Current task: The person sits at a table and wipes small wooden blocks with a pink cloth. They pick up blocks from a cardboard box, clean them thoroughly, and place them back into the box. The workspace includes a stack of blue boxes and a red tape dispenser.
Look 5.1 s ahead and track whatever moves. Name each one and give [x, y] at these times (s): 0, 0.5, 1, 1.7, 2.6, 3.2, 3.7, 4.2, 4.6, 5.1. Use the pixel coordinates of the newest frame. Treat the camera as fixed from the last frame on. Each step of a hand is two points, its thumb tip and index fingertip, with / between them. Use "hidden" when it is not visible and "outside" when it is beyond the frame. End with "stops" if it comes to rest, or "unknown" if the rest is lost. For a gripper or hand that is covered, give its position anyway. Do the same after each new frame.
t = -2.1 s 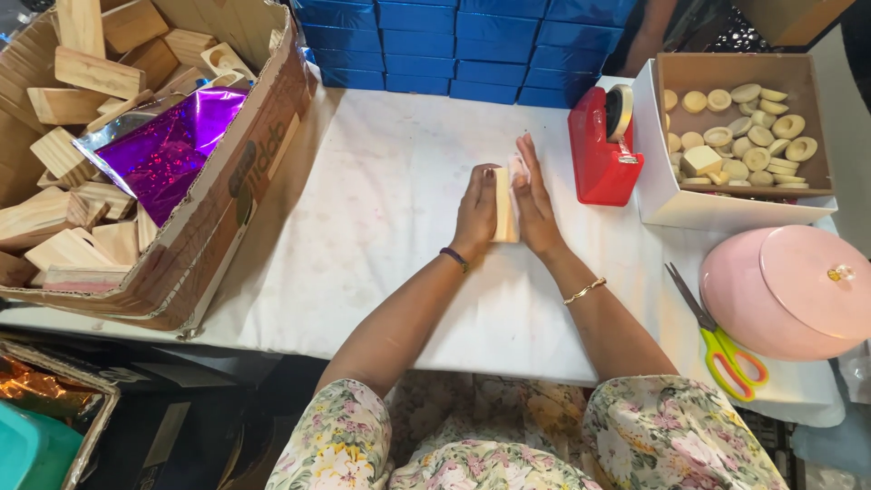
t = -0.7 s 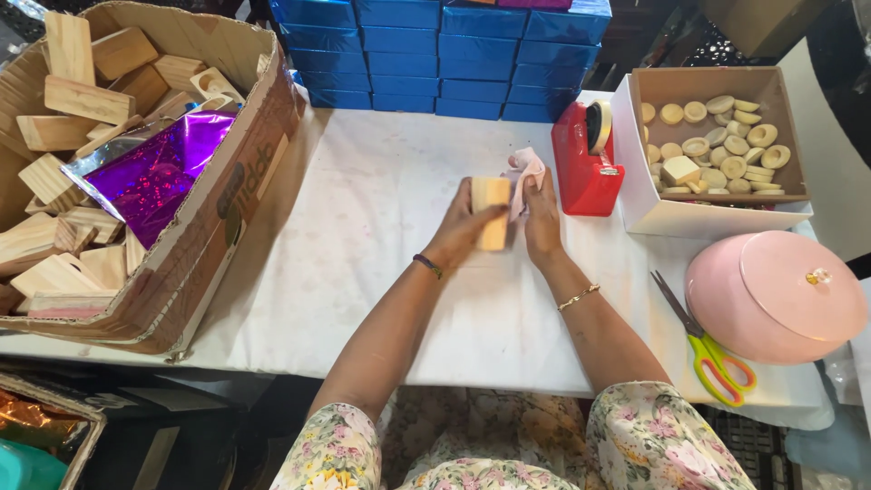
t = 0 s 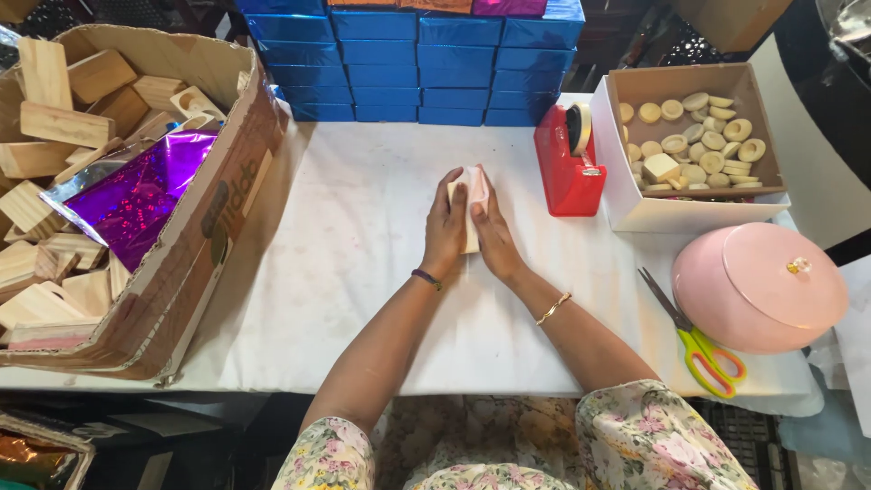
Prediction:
wooden block with swivel lid: [465, 218] [468, 224] [431, 195] [438, 203] [438, 204] [484, 200] [468, 208] [459, 202] [453, 220] [453, 214]
pink cloth: [475, 186] [477, 184] [438, 208] [456, 212] [458, 209] [514, 167] [484, 176] [483, 182] [447, 203] [438, 207]
left hand: [461, 186]/[461, 171] [461, 192]/[469, 180] [410, 171]/[428, 162] [412, 174]/[430, 163] [415, 176]/[426, 165] [488, 213]/[478, 190] [458, 186]/[471, 194] [480, 216]/[464, 193] [476, 231]/[464, 209] [449, 223]/[444, 213]
right hand: [477, 205]/[481, 170] [474, 199]/[491, 161] [440, 228]/[447, 185] [455, 222]/[458, 188] [459, 216]/[459, 190] [525, 172]/[511, 162] [486, 194]/[492, 165] [483, 192]/[485, 171] [457, 216]/[452, 188] [440, 225]/[435, 195]

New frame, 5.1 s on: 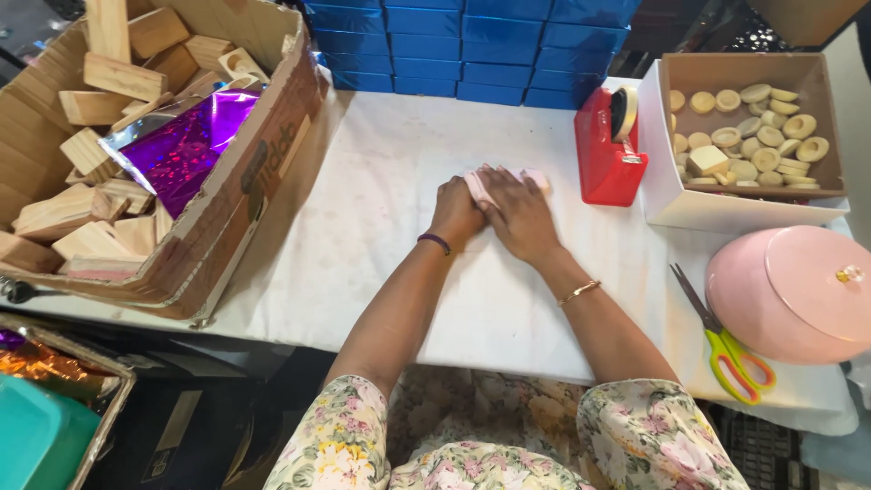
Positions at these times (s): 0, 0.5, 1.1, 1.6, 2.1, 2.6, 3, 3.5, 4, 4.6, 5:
wooden block with swivel lid: [495, 195] [496, 189] [478, 178] outside outside outside [458, 97] [508, 218] [509, 216] [535, 221] [525, 177]
pink cloth: [483, 185] [541, 195] [519, 177] outside outside outside [508, 99] [547, 219] [567, 228] [593, 230] [588, 223]
left hand: [490, 204]/[485, 193] [479, 184]/[477, 175] [464, 171]/[463, 165] [451, 157]/[442, 146] [454, 158]/[443, 143] [457, 156]/[446, 140] [463, 166]/[425, 125] [502, 224]/[484, 200] [502, 212]/[486, 202] [512, 203]/[511, 174] [547, 206]/[536, 171]
right hand: [484, 204]/[481, 173] [515, 215]/[526, 162] [498, 214]/[499, 150] outside outside outside [484, 114]/[492, 69] [522, 239]/[536, 182] [541, 242]/[558, 188] [567, 256]/[564, 206] [575, 223]/[586, 185]

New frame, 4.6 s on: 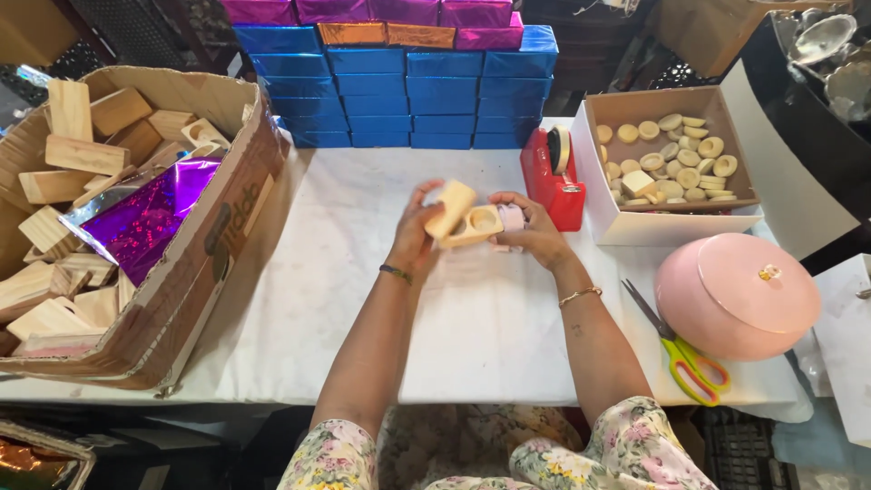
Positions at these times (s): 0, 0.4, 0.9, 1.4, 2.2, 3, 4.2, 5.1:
wooden block with swivel lid: [463, 219] [449, 182] [475, 206] [477, 204] [458, 221] [487, 215] [482, 211] [472, 211]
pink cloth: [510, 222] [503, 215] [489, 204] [501, 219] [456, 232] hidden hidden hidden
left hand: [442, 205]/[440, 182] [470, 205]/[462, 178] [469, 193]/[489, 195] [492, 206]/[475, 193] [447, 188]/[476, 203] [505, 241]/[480, 204] [492, 229]/[478, 202] [501, 225]/[468, 204]
right hand: [491, 245]/[486, 204] [492, 216]/[498, 184] [488, 215]/[487, 192] [489, 222]/[485, 218] [466, 240]/[459, 231] [486, 228]/[477, 218] [485, 241]/[476, 233] [468, 245]/[462, 234]

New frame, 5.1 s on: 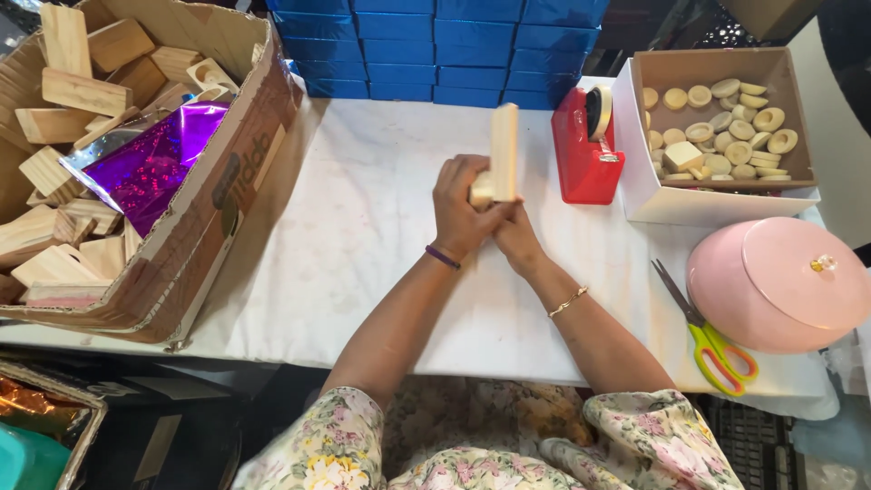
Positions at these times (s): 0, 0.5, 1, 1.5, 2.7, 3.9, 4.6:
wooden block with swivel lid: [495, 174] [459, 159] [451, 160] [496, 172] [482, 190] [475, 160] [473, 162]
pink cloth: hidden [492, 213] [467, 209] [490, 239] [491, 200] [502, 203] [493, 201]
left hand: [526, 191]/[492, 166] [481, 163]/[470, 156] [451, 145]/[463, 157] [511, 183]/[493, 165] [480, 161]/[500, 173] [499, 168]/[487, 148] [491, 160]/[490, 157]

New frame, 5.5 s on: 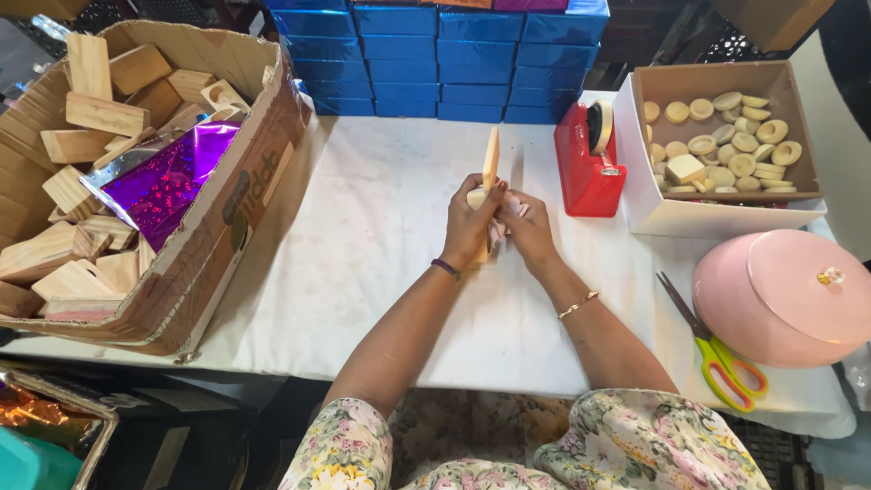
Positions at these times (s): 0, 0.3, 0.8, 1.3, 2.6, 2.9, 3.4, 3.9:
left hand: [502, 185]/[501, 187] [491, 176]/[495, 187] [486, 176]/[495, 187] [495, 183]/[495, 188] [497, 188]/[497, 192] [502, 190]/[488, 183] [520, 199]/[501, 181] [518, 197]/[498, 183]

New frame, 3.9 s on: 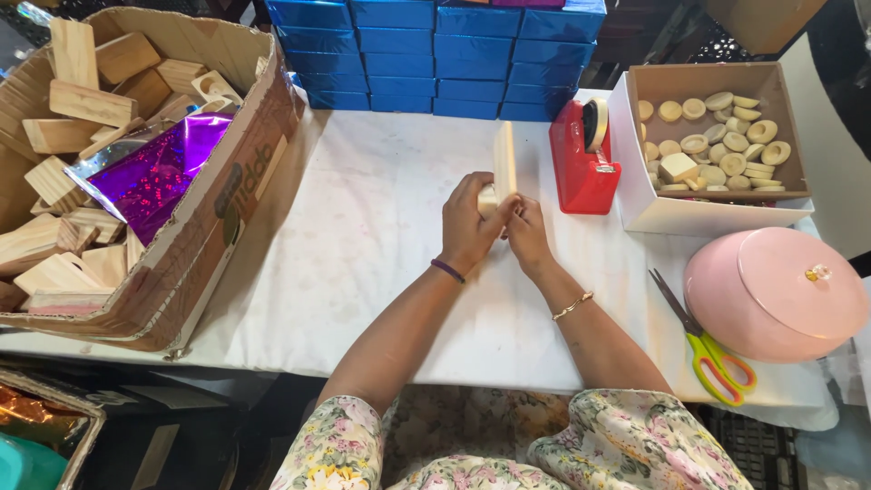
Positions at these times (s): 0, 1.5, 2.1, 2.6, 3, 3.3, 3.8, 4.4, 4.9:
wooden block with swivel lid: [498, 184] [467, 166] [486, 174] [501, 182] [450, 174] [473, 164] [511, 189] [481, 174] [476, 202]
pink cloth: hidden [477, 234] [482, 243] [474, 232] [468, 223] [475, 226] [481, 232] [488, 239] [476, 212]
left hand: [516, 197]/[496, 182] [482, 172]/[474, 176] [505, 192]/[481, 172] [512, 205]/[493, 169] [470, 170]/[464, 167] [493, 182]/[476, 158] [509, 211]/[500, 177] [499, 193]/[482, 170] [470, 167]/[494, 187]
right hand: [497, 207]/[491, 207] [478, 231]/[466, 222] [484, 224]/[476, 216] [482, 227]/[476, 217] [469, 230]/[468, 226] [475, 224]/[471, 225] [479, 225]/[472, 215] [484, 220]/[479, 217] [489, 221]/[477, 205]

